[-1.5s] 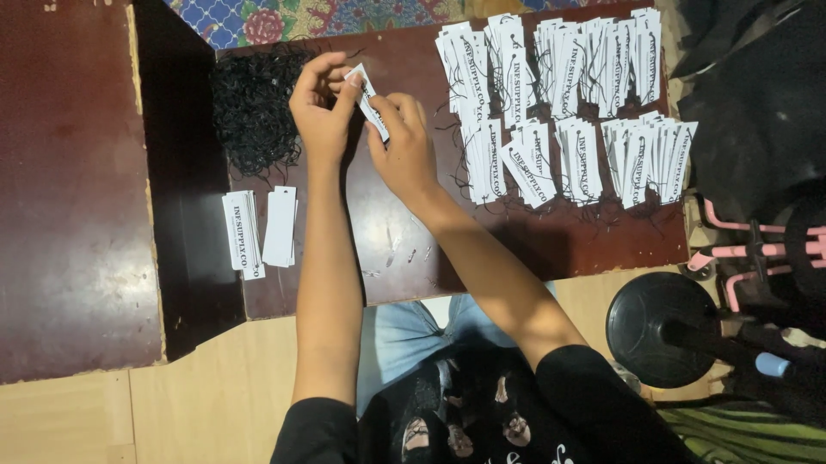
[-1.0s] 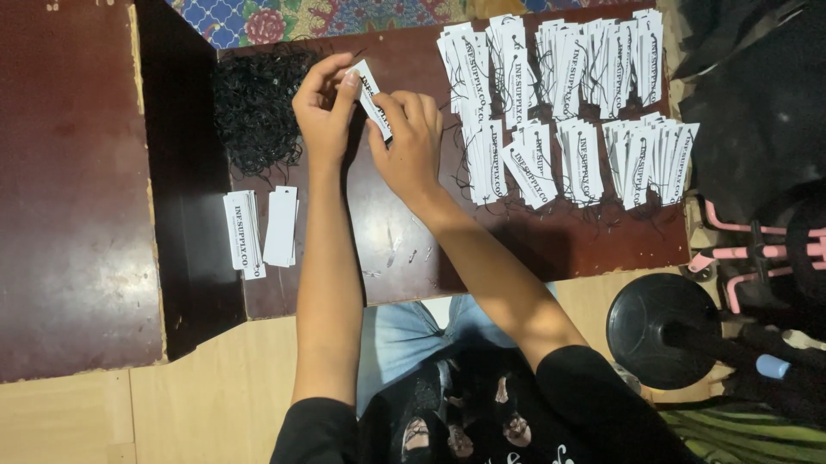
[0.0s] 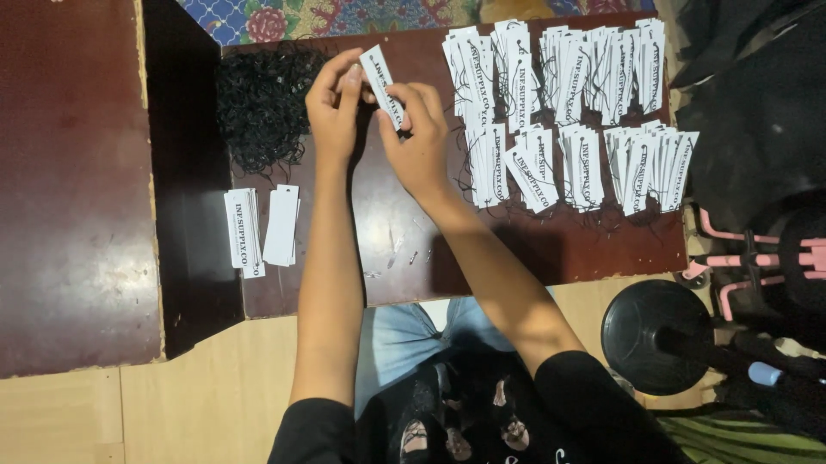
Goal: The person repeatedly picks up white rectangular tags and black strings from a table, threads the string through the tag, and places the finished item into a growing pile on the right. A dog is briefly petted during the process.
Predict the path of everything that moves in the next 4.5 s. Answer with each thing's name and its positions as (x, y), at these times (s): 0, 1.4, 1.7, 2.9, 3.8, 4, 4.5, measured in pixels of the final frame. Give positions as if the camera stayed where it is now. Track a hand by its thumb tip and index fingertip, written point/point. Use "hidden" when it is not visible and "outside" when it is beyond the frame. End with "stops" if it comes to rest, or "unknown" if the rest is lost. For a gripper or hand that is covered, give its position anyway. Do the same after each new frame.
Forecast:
left hand: (355, 71)/(361, 54) (357, 70)/(367, 73) (347, 69)/(327, 59) (349, 75)/(361, 65) (392, 89)/(396, 102) (367, 81)/(368, 91) (360, 70)/(353, 67)
right hand: (385, 111)/(386, 92) (442, 86)/(435, 94) (370, 127)/(375, 132) (379, 119)/(378, 108) (437, 80)/(423, 78) (449, 84)/(430, 81) (437, 89)/(421, 83)

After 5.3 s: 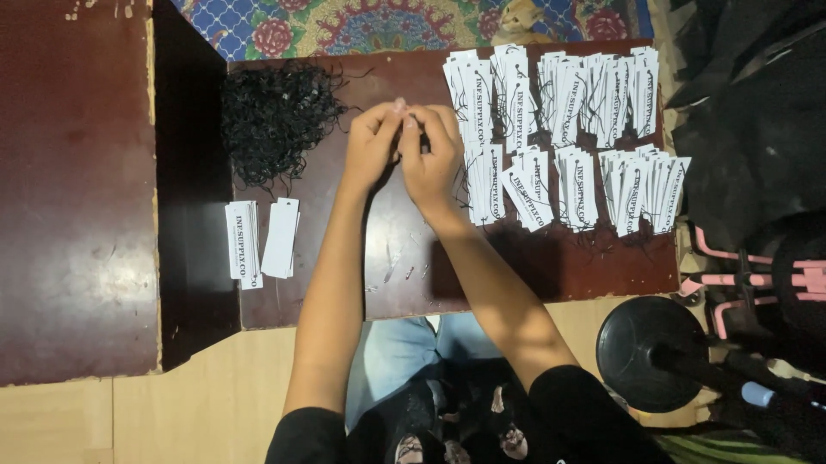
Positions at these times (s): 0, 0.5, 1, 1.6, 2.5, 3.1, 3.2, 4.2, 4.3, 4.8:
white printed tag: (279, 240) (279, 240) (279, 240) (277, 245) (373, 144) (414, 114) (408, 115) (408, 123) stops
thin black string: (398, 133) (376, 122) (374, 117) (375, 167) stops
left hand: (398, 102)/(411, 115) (361, 90)/(369, 83) (364, 89)/(372, 85) (392, 100)/(393, 95) (393, 103)/(387, 95) (382, 100)/(393, 115) (385, 104)/(394, 118) (390, 106)/(400, 118) (389, 106)/(399, 118) (395, 111)/(401, 121)
right hand: (413, 114)/(402, 117) (375, 179)/(382, 184) (337, 210)/(360, 213) (276, 234)/(292, 205) (374, 126)/(366, 115) (419, 111)/(411, 83) (413, 113)/(405, 85) (397, 116)/(396, 95) stops

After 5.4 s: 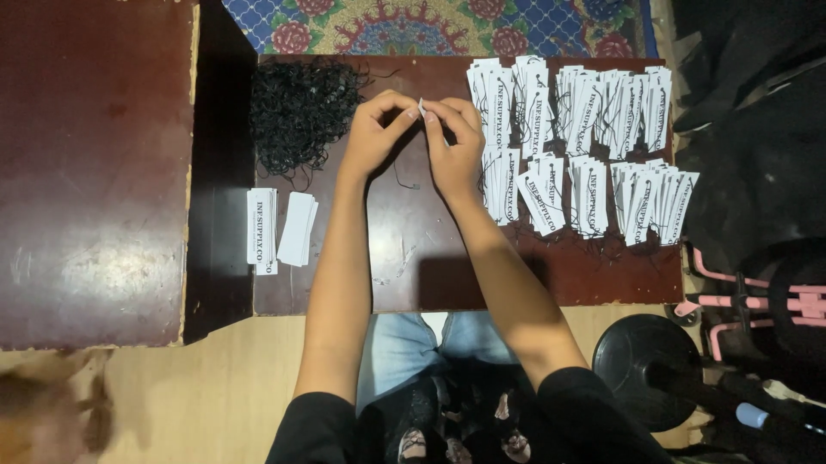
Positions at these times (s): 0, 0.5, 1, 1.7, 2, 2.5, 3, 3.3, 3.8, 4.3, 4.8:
white printed tag: (425, 120) (425, 129) (418, 138) (388, 112) (391, 108) (403, 107) (403, 107) (412, 99) (565, 59) (560, 95) (538, 110)
thin black string: (396, 157) (396, 158) (399, 154) (400, 139) (397, 128) (406, 117) (405, 112) (413, 102) hidden hidden hidden
left hand: (420, 111)/(423, 112) (423, 115)/(426, 114) (409, 105)/(415, 112) (364, 83)/(374, 90) (365, 83)/(374, 87) (378, 86)/(384, 88) (379, 86)/(383, 88) (374, 81)/(394, 94) (392, 83)/(403, 94) stops
right hand: (431, 112)/(424, 106) (430, 114)/(426, 112) (430, 123)/(427, 127) (430, 158)/(424, 164) (407, 149)/(402, 143) (403, 137)/(410, 119) (409, 134)/(409, 117) (414, 127)/(415, 112) (546, 102)/(561, 80) (552, 125)/(563, 112) (536, 127)/(552, 117)

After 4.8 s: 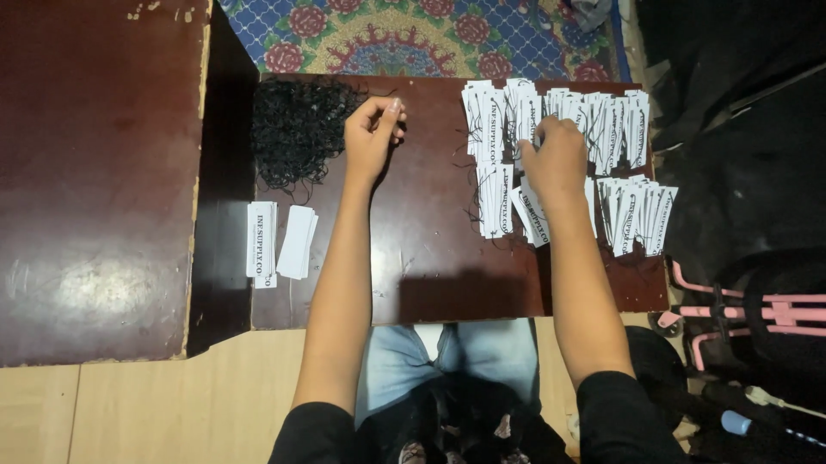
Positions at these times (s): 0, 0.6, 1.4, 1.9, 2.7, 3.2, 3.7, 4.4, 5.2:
thin black string: hidden (358, 124) (393, 129) (402, 135) (399, 176) (399, 176) (393, 170) (392, 165) (399, 153)
left hand: (397, 102)/(403, 109) (304, 105)/(350, 118) (382, 106)/(397, 110) (392, 107)/(380, 141) (410, 120)/(419, 128) (414, 131)/(422, 139) (350, 102)/(361, 97) (355, 102)/(367, 100) (397, 113)/(400, 119)
right hand: (527, 144)/(541, 135) (373, 156)/(365, 131) (406, 123)/(400, 124) (438, 120)/(445, 109) (412, 126)/(406, 103) (438, 120)/(423, 105) (428, 116)/(419, 106) (408, 146)/(402, 150) (415, 124)/(412, 108)

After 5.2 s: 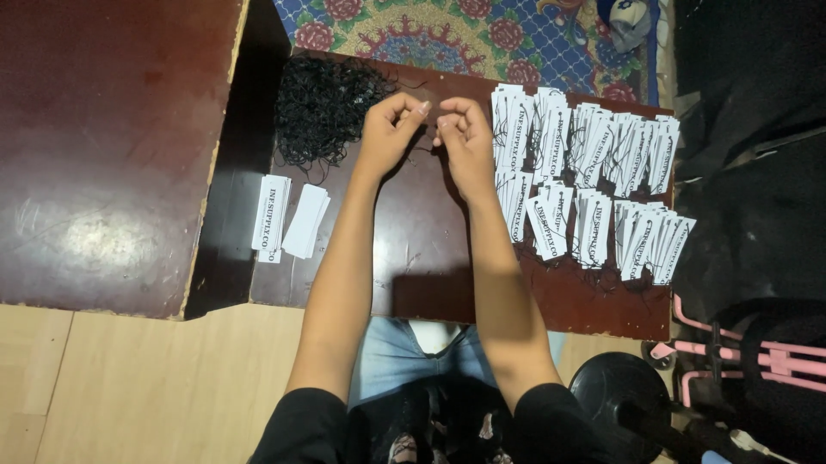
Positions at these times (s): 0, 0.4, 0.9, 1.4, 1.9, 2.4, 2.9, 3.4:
left hand: (428, 107)/(430, 113) (432, 110)/(435, 107) (440, 129)/(449, 120) (442, 130)/(449, 122) (440, 131)/(445, 125) (428, 126)/(434, 122) stops
right hand: (445, 120)/(444, 104) (452, 116)/(457, 106) (447, 123)/(454, 120) (450, 126)/(458, 123) (448, 124)/(452, 122) (399, 130)/(401, 129) (291, 214)/(315, 174) (304, 219)/(314, 176)

